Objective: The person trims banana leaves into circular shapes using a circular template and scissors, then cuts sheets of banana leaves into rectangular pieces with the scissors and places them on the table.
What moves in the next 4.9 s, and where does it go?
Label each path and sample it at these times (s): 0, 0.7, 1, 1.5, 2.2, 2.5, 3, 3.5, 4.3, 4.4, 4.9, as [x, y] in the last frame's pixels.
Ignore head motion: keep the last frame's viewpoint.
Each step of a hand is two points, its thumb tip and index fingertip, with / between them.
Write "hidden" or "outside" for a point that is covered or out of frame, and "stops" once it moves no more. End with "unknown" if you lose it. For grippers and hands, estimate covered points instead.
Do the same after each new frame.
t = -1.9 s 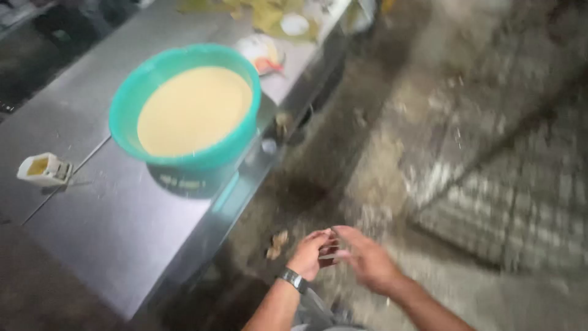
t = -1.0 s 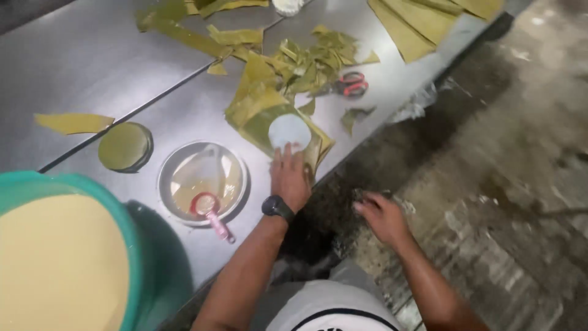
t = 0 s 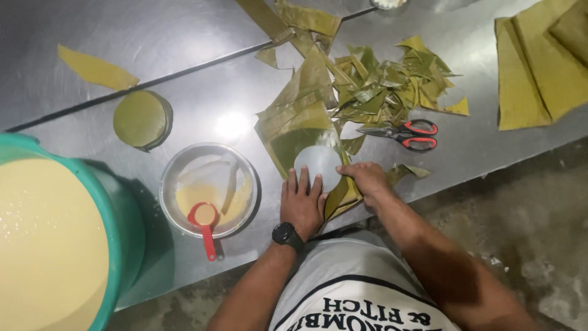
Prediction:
white circular template: [318, 167] [334, 164] [375, 171] [365, 177] [342, 176] [327, 167] [325, 176] [296, 173] hidden hidden hidden
stack of banana leaves: [308, 154] [328, 168] [355, 164] [350, 168] [321, 162] [311, 155] [305, 155] [267, 159] [362, 204] [361, 210] [357, 209]
red and black scissors: [404, 134] [404, 134] [404, 134] [404, 134] [412, 134] [410, 120] [422, 124] stops
left hand: [325, 195]/[320, 176] [289, 200]/[319, 176] [359, 184]/[350, 169] [359, 186]/[353, 177] [331, 186]/[325, 173] [318, 178]/[315, 163] [315, 181]/[315, 168] [286, 181]/[285, 161] [350, 195]/[348, 172] [354, 201]/[352, 179] [365, 212]/[354, 191]
right hand: [338, 167]/[339, 171] [363, 165]/[350, 158] [387, 168]/[378, 168] [381, 169]/[378, 164] [431, 141]/[429, 126] [422, 138]/[422, 126] [332, 172]/[333, 135] [373, 214]/[340, 175] [424, 221]/[377, 138] [447, 226]/[368, 143] [409, 201]/[347, 127]

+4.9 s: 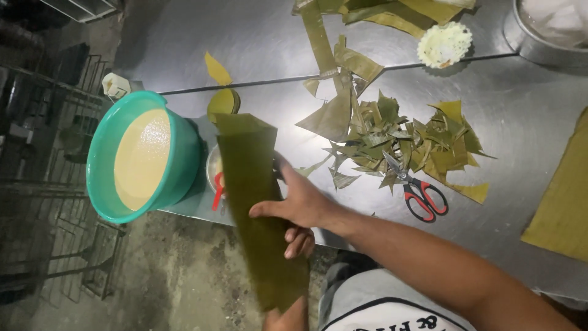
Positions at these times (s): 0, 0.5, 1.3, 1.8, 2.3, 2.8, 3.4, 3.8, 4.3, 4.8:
white circular template: hidden [297, 200] [318, 199] [313, 193] [307, 192] [317, 194] [321, 179] [323, 168] [323, 172] [325, 181]
stack of banana leaves: [260, 211] [285, 184] [317, 183] [311, 170] [305, 175] [316, 173] [324, 159] [328, 146] [325, 149] [333, 156]
red and black scissors: [414, 188] [414, 188] [416, 184] [443, 207] [429, 205] [397, 179] [412, 180] [382, 203] [383, 199] [396, 199]
left hand: [291, 226]/[298, 208] [285, 203]/[282, 187] [305, 197]/[308, 187] [296, 194]/[300, 180] [293, 194]/[295, 181] [303, 190]/[310, 180] [305, 176]/[309, 156] [306, 167]/[311, 141] [306, 171]/[307, 147] [310, 176]/[317, 151]
right hand: [254, 211]/[265, 150] [304, 190]/[302, 163] [419, 204]/[437, 194] [442, 220]/[440, 205] [421, 213]/[418, 198] [407, 194]/[367, 171] [420, 187]/[393, 188] [380, 220]/[369, 213] [374, 217]/[380, 220] [390, 220]/[393, 217]

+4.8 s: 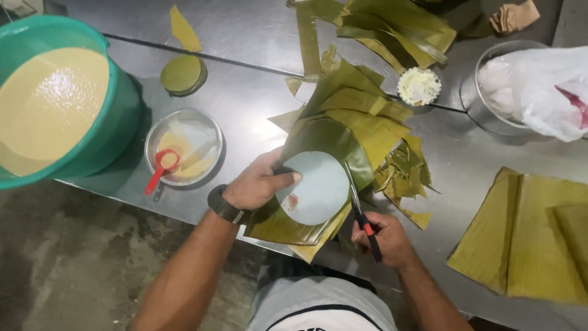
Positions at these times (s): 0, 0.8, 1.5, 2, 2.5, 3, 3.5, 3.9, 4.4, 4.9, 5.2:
white circular template: [312, 188] [318, 191] [320, 186] [320, 187] [330, 192] [321, 178] [311, 155] [300, 142] [305, 148] [301, 150] [308, 160]
stack of banana leaves: [326, 163] [325, 181] [312, 182] [306, 189] [309, 199] [305, 176] [296, 146] [284, 129] [287, 135] [287, 134] [299, 138]
red and black scissors: [361, 216] [372, 207] [374, 195] [368, 186] [372, 158] [367, 154] [364, 144] [357, 199] [350, 189] [350, 187] [361, 191]
left hand: [298, 178]/[309, 154] [306, 179]/[321, 160] [314, 171]/[334, 161] [318, 174]/[330, 166] [328, 168]/[340, 159] [213, 215]/[281, 171] [299, 181]/[301, 183] [284, 164]/[285, 155] [289, 167]/[291, 160] [282, 168]/[289, 161] [289, 174]/[295, 175]
right hand: [354, 235]/[356, 233] [364, 228]/[363, 221] [367, 218]/[371, 206] [364, 204]/[366, 200] [347, 180]/[357, 177] [340, 171]/[348, 168] [335, 159]/[342, 159] [350, 216]/[344, 207] [339, 202]/[335, 203] [341, 205]/[341, 210] [350, 208]/[348, 205]

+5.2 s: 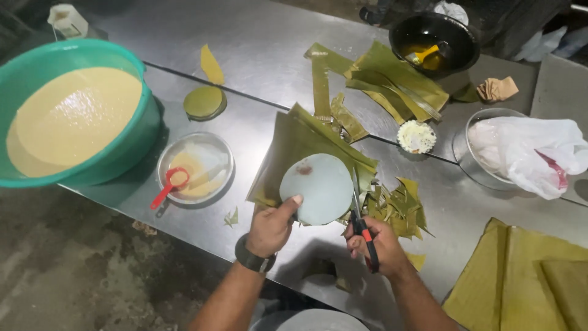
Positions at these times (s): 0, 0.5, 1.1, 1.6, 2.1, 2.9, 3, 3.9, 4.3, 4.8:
white circular template: [316, 189] [311, 189] [312, 187] [314, 191] [318, 197] [310, 201] [310, 201] [335, 225] [351, 190] [339, 182]
stack of banana leaves: [310, 169] [309, 169] [312, 169] [317, 173] [323, 180] [317, 191] [317, 192] [341, 219] [359, 182] [349, 176]
red and black scissors: [362, 223] [362, 226] [359, 218] [372, 224] [375, 225] [373, 225] [369, 223] [382, 213] [397, 197] [388, 195]
left hand: [298, 201]/[302, 202] [292, 193]/[298, 178] [293, 188]/[298, 170] [294, 188]/[306, 173] [300, 192]/[313, 184] [299, 188]/[307, 186] [300, 189]/[309, 189] [331, 207]/[342, 199] [343, 200]/[351, 179] [336, 184]/[340, 162]
right hand: [351, 239]/[349, 236] [350, 242]/[354, 244] [347, 233]/[348, 232] [361, 243]/[366, 240] [366, 244]/[371, 244] [364, 244]/[376, 240] [360, 241]/[369, 233] [356, 225]/[361, 222] [368, 199]/[375, 197] [359, 203]/[362, 200]

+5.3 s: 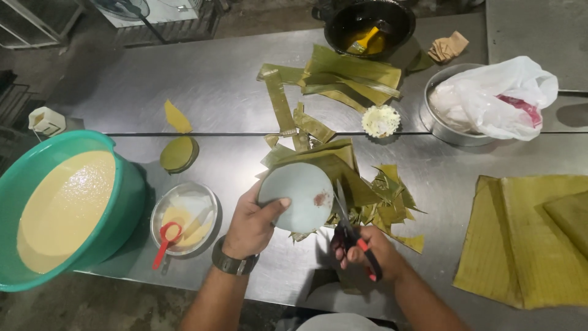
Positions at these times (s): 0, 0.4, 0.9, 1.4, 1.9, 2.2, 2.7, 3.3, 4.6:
white circular template: [296, 198] [300, 202] [299, 203] [290, 200] [294, 209] [298, 209] [299, 219] [298, 219] [310, 228]
stack of banana leaves: [308, 188] [310, 193] [309, 194] [307, 193] [306, 201] [309, 202] [307, 214] [303, 215] [315, 224]
red and black scissors: [352, 234] [355, 227] [353, 230] [343, 254] [346, 240] [350, 235] [356, 246] [350, 269] [355, 243]
left hand: [286, 203]/[287, 172] [291, 204]/[293, 177] [288, 206]/[293, 178] [280, 205]/[281, 175] [285, 214]/[288, 187] [286, 214]/[289, 186] [288, 219]/[294, 194] [287, 218]/[293, 193] [301, 226]/[311, 192]
right hand: [350, 255]/[338, 246] [355, 242]/[343, 241] [345, 248]/[346, 249] [349, 272]/[324, 264] [341, 257]/[335, 253] [343, 255]/[342, 252] [347, 258]/[350, 244] [340, 269]/[328, 280] [354, 268]/[345, 256]

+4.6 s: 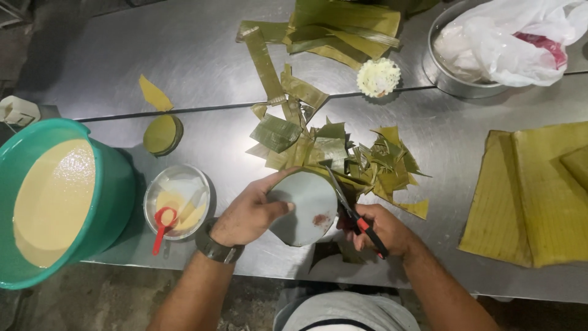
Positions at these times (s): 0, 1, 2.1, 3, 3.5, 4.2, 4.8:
white circular template: [302, 208] [302, 210] [286, 187] [290, 197] [290, 205] [188, 193] [205, 152]
stack of banana leaves: [308, 202] [306, 204] [286, 183] [291, 196] [290, 205] [187, 184] [186, 176]
red and black scissors: [354, 215] [358, 217] [353, 196] [354, 180] [328, 173] [197, 189] [225, 129]
left hand: [291, 207]/[301, 168] [289, 210]/[303, 173] [276, 183]/[297, 166] [280, 194]/[299, 165] [262, 218]/[280, 197] [183, 194]/[197, 183] [174, 176]/[191, 164]
right hand: [353, 243]/[344, 229] [353, 236]/[351, 225] [349, 219]/[347, 204] [343, 207]/[338, 184] [310, 199]/[313, 196] [213, 196]/[192, 175] [218, 142]/[222, 134]

